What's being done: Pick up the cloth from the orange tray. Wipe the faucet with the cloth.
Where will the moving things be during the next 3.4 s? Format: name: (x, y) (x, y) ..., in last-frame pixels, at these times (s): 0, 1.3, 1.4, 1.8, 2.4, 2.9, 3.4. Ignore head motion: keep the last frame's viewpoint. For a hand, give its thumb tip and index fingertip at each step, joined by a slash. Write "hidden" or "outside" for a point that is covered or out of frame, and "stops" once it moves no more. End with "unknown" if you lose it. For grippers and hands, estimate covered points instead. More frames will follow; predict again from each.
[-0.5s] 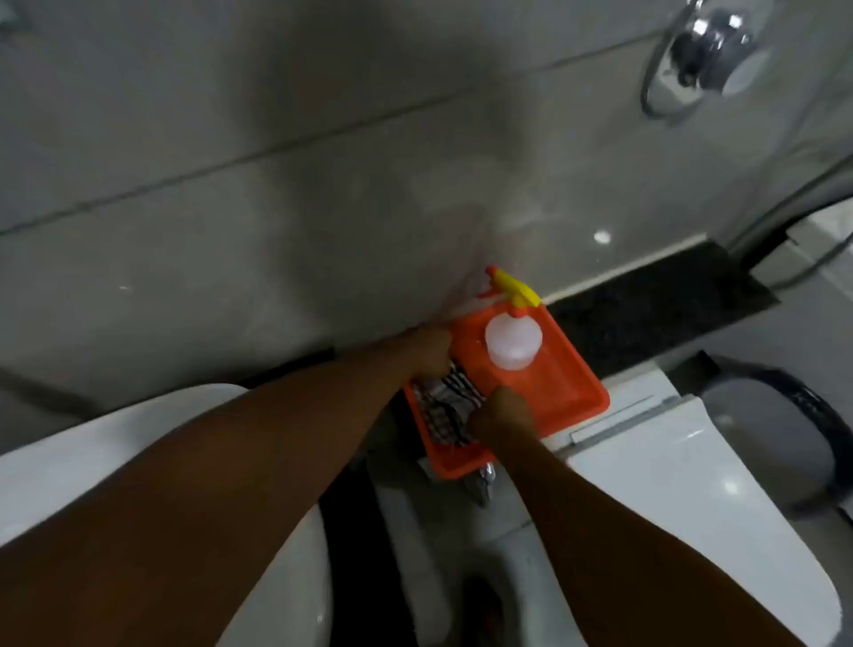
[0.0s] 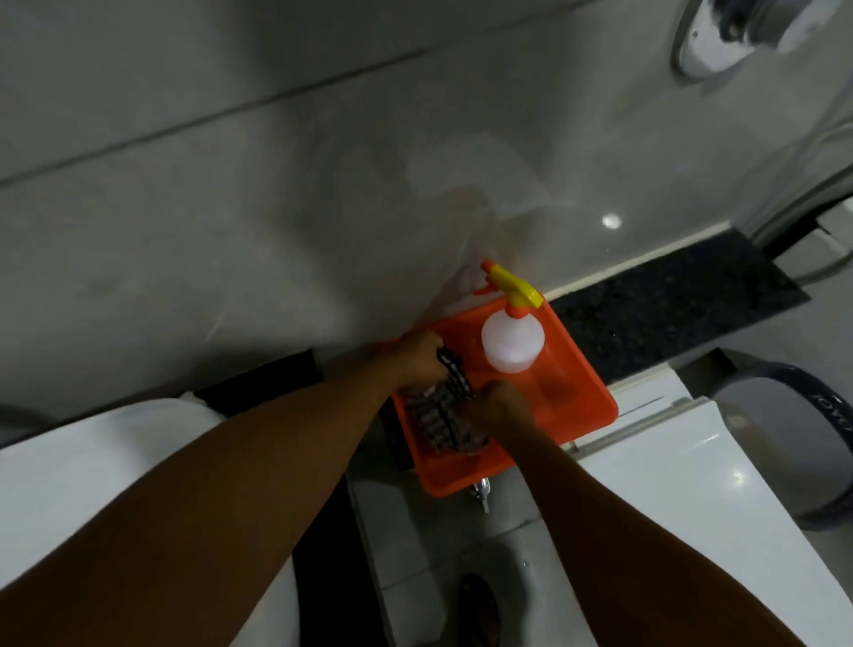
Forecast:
striped checkered cloth: (444, 407) outside outside outside outside outside outside
left hand: (449, 373)/(443, 373) outside outside outside outside outside outside
right hand: (458, 406)/(470, 409) outside outside outside outside outside outside

